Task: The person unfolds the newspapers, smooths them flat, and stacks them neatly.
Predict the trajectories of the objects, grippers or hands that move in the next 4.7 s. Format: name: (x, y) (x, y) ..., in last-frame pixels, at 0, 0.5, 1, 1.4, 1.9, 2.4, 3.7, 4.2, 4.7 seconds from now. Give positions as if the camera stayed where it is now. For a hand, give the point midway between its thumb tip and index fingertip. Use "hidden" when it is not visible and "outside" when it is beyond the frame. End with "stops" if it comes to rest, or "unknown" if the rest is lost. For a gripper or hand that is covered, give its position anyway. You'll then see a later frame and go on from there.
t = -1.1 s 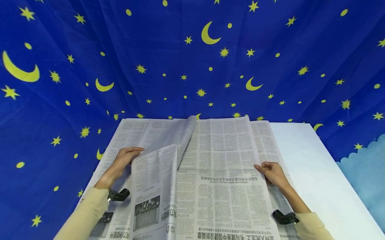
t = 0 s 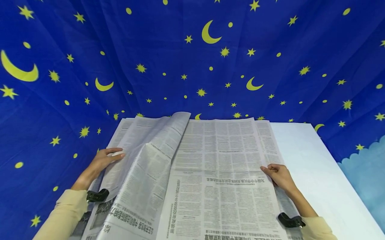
printed newspaper sheet: (170, 171) (172, 171) (176, 170) (179, 170) (182, 170) (190, 170) stops
left hand: (121, 153) (113, 160) (109, 161) stops
right hand: (263, 171) (265, 171) (268, 172) (271, 172) (275, 173) (284, 174) stops

